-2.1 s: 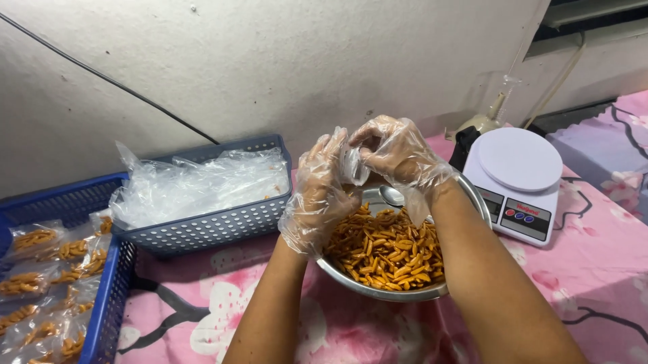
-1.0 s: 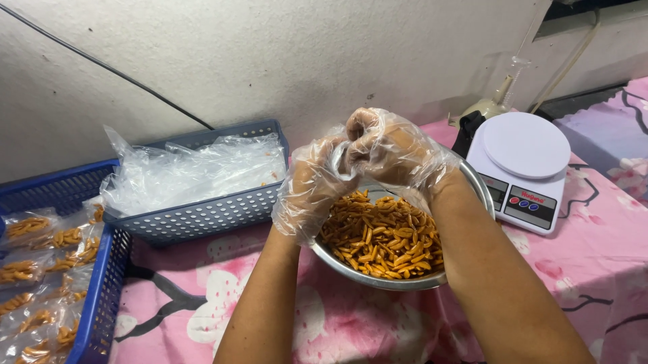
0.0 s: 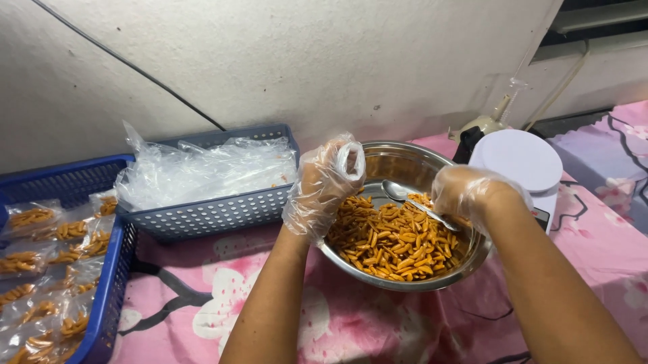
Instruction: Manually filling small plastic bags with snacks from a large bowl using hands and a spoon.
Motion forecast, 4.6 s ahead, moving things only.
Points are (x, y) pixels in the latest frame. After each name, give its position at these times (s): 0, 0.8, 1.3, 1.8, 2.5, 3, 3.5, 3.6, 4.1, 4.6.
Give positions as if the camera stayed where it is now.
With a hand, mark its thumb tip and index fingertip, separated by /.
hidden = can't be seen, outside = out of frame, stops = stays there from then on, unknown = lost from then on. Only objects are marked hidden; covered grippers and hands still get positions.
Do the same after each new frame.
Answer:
metal spoon: (413, 203) (401, 186) (381, 181) (376, 189) (371, 211) (371, 211) (371, 211) (371, 211) (390, 195) (408, 181)
left hand: (374, 180)/(358, 157) (378, 179)/(356, 157) (384, 182)/(356, 159) (389, 180)/(358, 158) (396, 182)/(362, 155) (387, 179)/(359, 151) (379, 175)/(357, 147) (377, 174)/(356, 146) (369, 171)/(355, 144) (378, 167)/(352, 144)
right hand: (438, 211)/(430, 208) (440, 195)/(424, 188) (412, 168)/(396, 167) (393, 183)/(388, 162) (383, 192)/(363, 181) (377, 182)/(368, 163) (397, 196)/(374, 181) (391, 204)/(370, 201) (371, 218)/(366, 210) (405, 148)/(412, 151)

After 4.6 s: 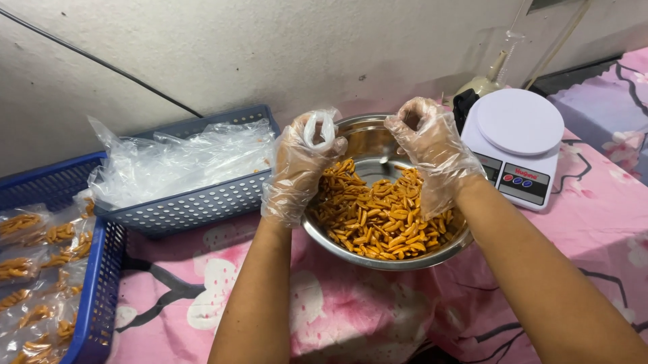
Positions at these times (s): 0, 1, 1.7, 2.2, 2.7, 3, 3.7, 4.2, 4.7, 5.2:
small clear plastic bag: (320, 132) (321, 133) (325, 138) (334, 141) (348, 150) (346, 151) (349, 150) (342, 144) (337, 144) (335, 147)
metal spoon: (395, 152) (375, 161) (379, 159) (398, 138) (407, 124) (397, 136) (382, 135) (366, 136) (365, 137) (371, 134)
left hand: (357, 140)/(330, 118) (357, 140)/(333, 122) (356, 147)/(336, 128) (352, 153)/(341, 134) (325, 132)/(333, 126) (330, 134)/(333, 126) (348, 139)/(345, 126) (350, 139)/(342, 123) (340, 133)/(330, 124) (332, 127)/(326, 123)
right hand: (389, 117)/(397, 119) (396, 105)/(388, 126) (396, 122)/(389, 136) (416, 106)/(407, 127) (479, 87)/(455, 109) (463, 93)/(443, 116) (417, 106)/(405, 128) (382, 120)/(388, 138) (379, 134)/(387, 143) (401, 121)/(401, 145)

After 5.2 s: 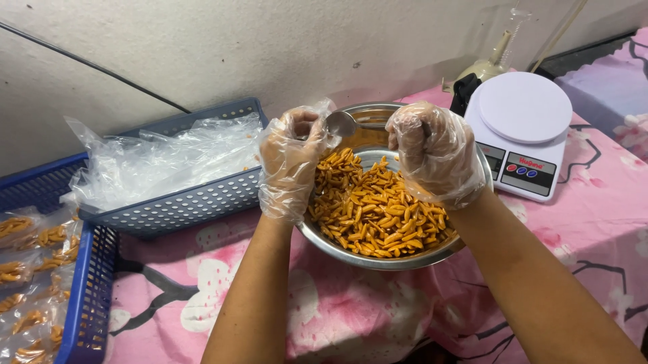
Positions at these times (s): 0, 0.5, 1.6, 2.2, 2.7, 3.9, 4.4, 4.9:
metal spoon: (363, 125) (364, 127) (347, 130) (347, 127) (337, 128) (399, 137) (381, 146) (384, 137)
left hand: (323, 119)/(316, 115) (324, 124)/(320, 117) (321, 119)/(323, 113) (337, 126)/(331, 116) (331, 126)/(335, 117) (318, 131)/(315, 118) (311, 142)/(315, 136) (311, 126)/(314, 126)
right hand: (395, 111)/(395, 137) (392, 112)/(391, 127) (371, 121)/(384, 137) (377, 123)/(388, 130) (376, 131)/(386, 133) (402, 104)/(403, 112) (391, 119)/(388, 131) (409, 99)/(399, 115)

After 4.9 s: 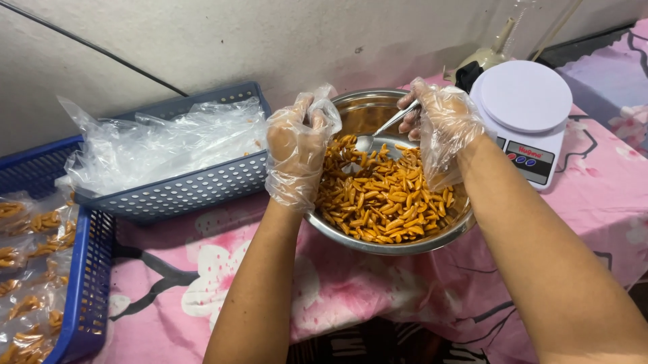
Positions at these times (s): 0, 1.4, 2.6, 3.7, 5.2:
small clear plastic bag: (325, 117) (335, 141) (345, 142) (343, 136) (341, 139)
metal spoon: (386, 125) (380, 103) (360, 118) (388, 99) (380, 99)
left hand: (314, 112)/(317, 112) (323, 129)/(330, 133) (349, 129)/(347, 119) (330, 114)/(331, 108) (325, 109)/(326, 107)
right hand: (412, 86)/(401, 103) (434, 49)/(406, 78) (376, 107)/(374, 87) (441, 72)/(414, 103) (434, 72)/(410, 103)

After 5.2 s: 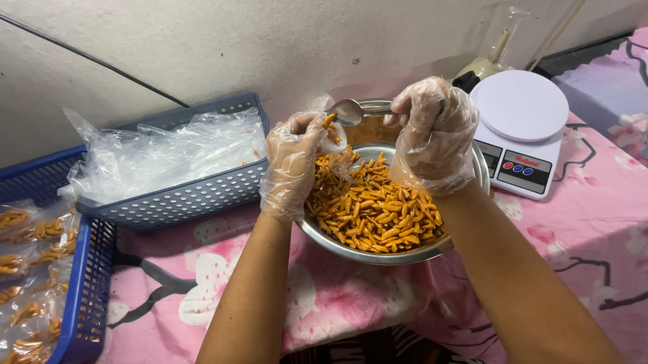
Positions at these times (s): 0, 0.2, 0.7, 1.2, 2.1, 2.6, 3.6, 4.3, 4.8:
small clear plastic bag: (336, 149) (334, 152) (333, 151) (331, 150) (339, 146) (343, 136) (329, 136) (325, 125) (329, 119)
metal spoon: (372, 111) (363, 119) (361, 119) (357, 118) (347, 123) (364, 122) (332, 133) (329, 125) (349, 120)
left hand: (320, 120)/(321, 117) (319, 120)/(321, 116) (318, 119)/(321, 118) (316, 118)/(317, 120) (335, 115)/(333, 113) (344, 135)/(343, 129) (321, 127)/(317, 125) (313, 112)/(330, 103) (318, 120)/(330, 117)
right hand: (423, 85)/(401, 115) (407, 98)/(388, 126) (410, 96)/(389, 118) (402, 102)/(383, 121) (357, 111)/(358, 120) (384, 92)/(390, 83) (342, 135)/(358, 155) (351, 141)/(353, 160) (379, 123)/(384, 143)

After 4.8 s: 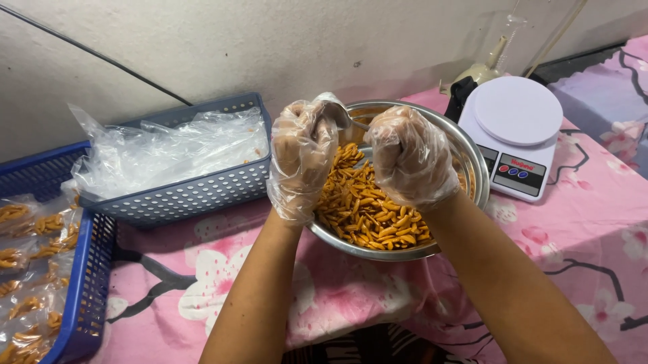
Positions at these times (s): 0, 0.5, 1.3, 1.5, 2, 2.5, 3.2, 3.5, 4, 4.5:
small clear plastic bag: (333, 121) (339, 133) (336, 140) (343, 140) (347, 140) (350, 134) (344, 137) (347, 142) (350, 140) (342, 134)
metal spoon: (353, 123) (368, 115) (368, 124) (365, 124) (370, 122) (393, 108) (387, 111) (384, 115) (392, 116) (376, 111)
left hand: (323, 122)/(334, 120) (326, 115)/(309, 94) (330, 111)/(329, 106) (335, 113)/(336, 110) (336, 114)/(334, 104) (330, 120)/(338, 102) (332, 115)/(341, 108) (336, 121)/(342, 121) (335, 119)/(338, 127) (329, 114)/(328, 101)
right hand: (383, 127)/(386, 146) (415, 103)/(394, 122) (416, 102)/(393, 125) (404, 95)/(390, 118) (401, 99)/(394, 108) (461, 66)/(427, 88) (466, 69)/(433, 90) (461, 65)/(429, 90) (467, 63)/(437, 88) (451, 62)/(421, 87)

